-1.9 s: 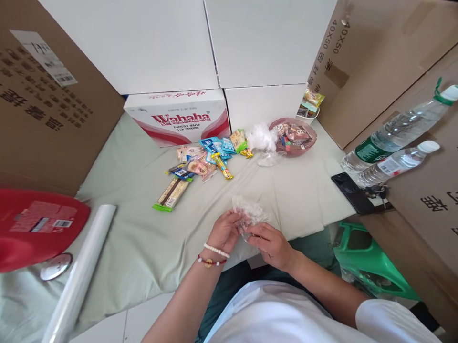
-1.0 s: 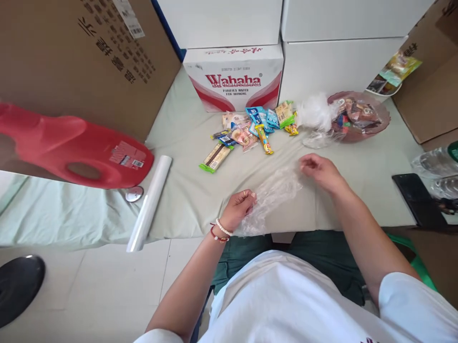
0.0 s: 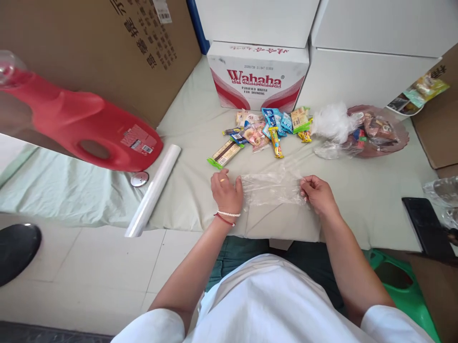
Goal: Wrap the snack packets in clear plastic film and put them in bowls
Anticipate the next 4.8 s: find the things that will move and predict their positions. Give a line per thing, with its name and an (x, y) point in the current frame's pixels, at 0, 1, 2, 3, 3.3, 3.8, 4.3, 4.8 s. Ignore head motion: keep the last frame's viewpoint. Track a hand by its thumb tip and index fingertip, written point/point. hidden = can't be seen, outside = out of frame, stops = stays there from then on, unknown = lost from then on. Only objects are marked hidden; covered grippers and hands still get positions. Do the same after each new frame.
clear plastic film sheet: (272, 191) (282, 194) (274, 194) (272, 197) (283, 202) (288, 202) (282, 206) (282, 206)
yellow snack bars: (276, 143) (276, 143) (276, 143) (276, 143) (276, 143) (276, 143) (301, 141) (303, 129)
left hand: (239, 178)/(233, 174) (251, 170)/(247, 176) unknown
right hand: (298, 181)/(301, 184) (312, 196)/(311, 197) (310, 196)/(307, 197) (308, 193)/(306, 195) (312, 196)/(308, 199) (299, 159)/(299, 160) (295, 151)/(297, 148) (301, 137)/(310, 132)

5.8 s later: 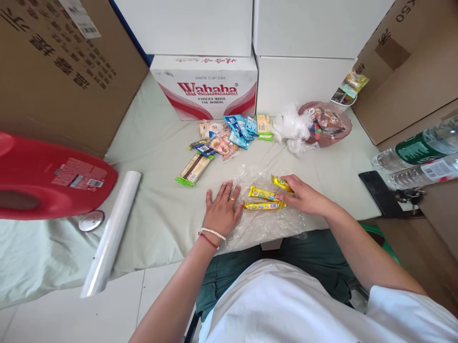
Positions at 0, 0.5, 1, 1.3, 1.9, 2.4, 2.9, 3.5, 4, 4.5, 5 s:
clear plastic film sheet: (265, 212) (265, 212) (265, 212) (265, 212) (265, 212) (259, 193) (258, 189) (261, 190) (264, 194) (270, 189) (263, 192)
yellow snack bars: (266, 197) (258, 201) (293, 178) (256, 198) (257, 197) (264, 195) (264, 195) (266, 195) (264, 192) (262, 187) (261, 192)
left hand: (241, 202)/(240, 186) (241, 202)/(239, 185) (244, 203)/(238, 183) (243, 203)/(237, 183) (242, 202)/(237, 184) (221, 212)/(232, 195) (220, 189)/(209, 180) (255, 207)/(263, 193) (217, 193)/(217, 189) (265, 201)/(265, 193) (265, 209)/(267, 192)
right hand: (280, 195)/(274, 188) (261, 211)/(265, 199) (295, 190)/(298, 183) (265, 204)/(260, 191) (264, 206)/(260, 187) (291, 215)/(283, 213) (289, 182)/(287, 178) (258, 176)/(254, 175) (268, 202)/(249, 199) (269, 209)/(258, 205) (281, 188)/(282, 183)

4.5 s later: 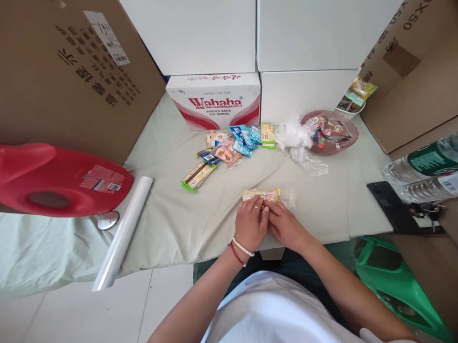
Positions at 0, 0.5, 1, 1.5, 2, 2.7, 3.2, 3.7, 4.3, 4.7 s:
clear plastic film sheet: (270, 197) (264, 201) (251, 197) (253, 199) (250, 194) (263, 208) (350, 111) (335, 120) (318, 131) (318, 131)
yellow snack bars: (263, 195) (263, 199) (253, 196) (254, 198) (252, 193) (262, 207) (350, 112) (335, 120) (318, 131) (318, 131)
clear plastic film sheet: (310, 162) (310, 162) (310, 162) (310, 162) (310, 162) (310, 162) (310, 162) (310, 162) (303, 168) (269, 209)
left hand: (265, 209)/(266, 201) (265, 217)/(268, 200) (262, 220)/(269, 206) (251, 201)/(257, 195) (240, 201)/(242, 193) (270, 215)/(262, 205) (208, 229)/(205, 223) (215, 231)/(218, 223) (217, 233)/(219, 229) (260, 210)/(266, 211)
right hand: (269, 218)/(258, 213) (283, 197)/(284, 191) (263, 192)/(262, 194) (262, 198)/(258, 196) (261, 197)/(259, 195) (268, 211)/(269, 209) (356, 106)/(359, 104) unknown

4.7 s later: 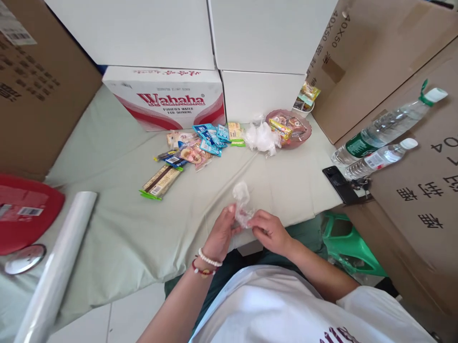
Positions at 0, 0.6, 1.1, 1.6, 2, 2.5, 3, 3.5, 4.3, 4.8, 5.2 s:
clear plastic film sheet: (243, 205) (239, 216) (254, 206) (223, 212) (233, 221) (224, 212) (217, 205) (228, 204) (226, 196) stops
left hand: (234, 207)/(241, 208) (237, 205)/(234, 194) (215, 194)/(203, 192) (215, 205)/(212, 208) (219, 203)/(215, 209) (184, 196)/(197, 205) (179, 198)/(194, 190) (211, 210)/(210, 193) (208, 205)/(208, 187) stops
right hand: (252, 228)/(244, 231) (249, 211)/(250, 211) (272, 197)/(273, 202) (235, 228)/(229, 229) (224, 216)/(227, 201) (236, 184)/(241, 187) (235, 184)/(231, 175) (229, 180)/(233, 177) (241, 212)/(232, 202) (255, 184)/(249, 181) (230, 130)/(236, 130)

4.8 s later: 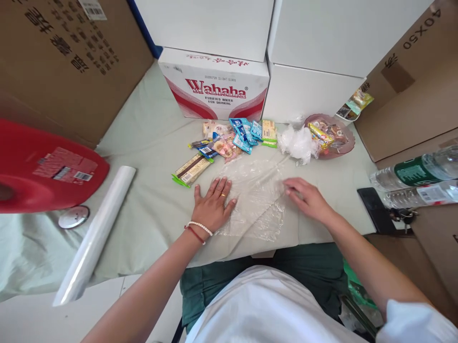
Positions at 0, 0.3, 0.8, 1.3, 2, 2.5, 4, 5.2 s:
clear plastic film sheet: (256, 200) (256, 200) (256, 200) (256, 200) (256, 200) (256, 200) (248, 193) (250, 201)
green-edged wafer packet: (269, 132) (268, 133) (268, 130) (269, 127) (248, 200) (263, 196) (251, 200) (250, 199)
left hand: (234, 199)/(233, 181) (233, 199)/(232, 181) (233, 199)/(233, 182) (233, 200)/(232, 182) (231, 209)/(226, 191) (232, 208)/(227, 191) (211, 187)/(212, 187) (210, 192)/(205, 193)
right hand: (286, 190)/(279, 185) (266, 127)/(271, 127) unknown

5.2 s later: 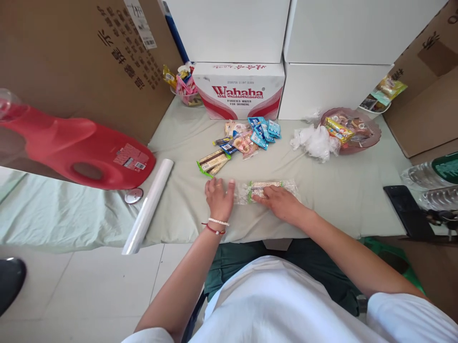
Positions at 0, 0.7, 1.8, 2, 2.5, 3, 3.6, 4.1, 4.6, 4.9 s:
clear plastic film sheet: (265, 191) (274, 188) (276, 190) (276, 188) (273, 189) (260, 186) (255, 183) (259, 186) (258, 184) (264, 185)
green-edged wafer packet: (266, 191) (266, 188) (267, 189) (268, 189) (268, 190) (258, 185) (255, 184) (261, 186) (259, 184) (265, 184)
left hand: (230, 181)/(226, 183) (272, 200)/(271, 188) (266, 196)/(269, 189) (266, 196)/(269, 189) (268, 197)/(267, 182) (264, 202)/(271, 183) (266, 205)/(267, 183) (251, 200)/(253, 169) (251, 196)/(261, 187) (260, 186)/(265, 182)
right hand: (268, 202)/(253, 197) (289, 204)/(279, 202) (293, 193)/(297, 177) (291, 186)/(290, 181) (286, 188)/(288, 193) (272, 185)/(270, 189) (266, 192)/(259, 184) (267, 193)/(261, 190) (267, 188)/(260, 188) (275, 190)/(267, 177)

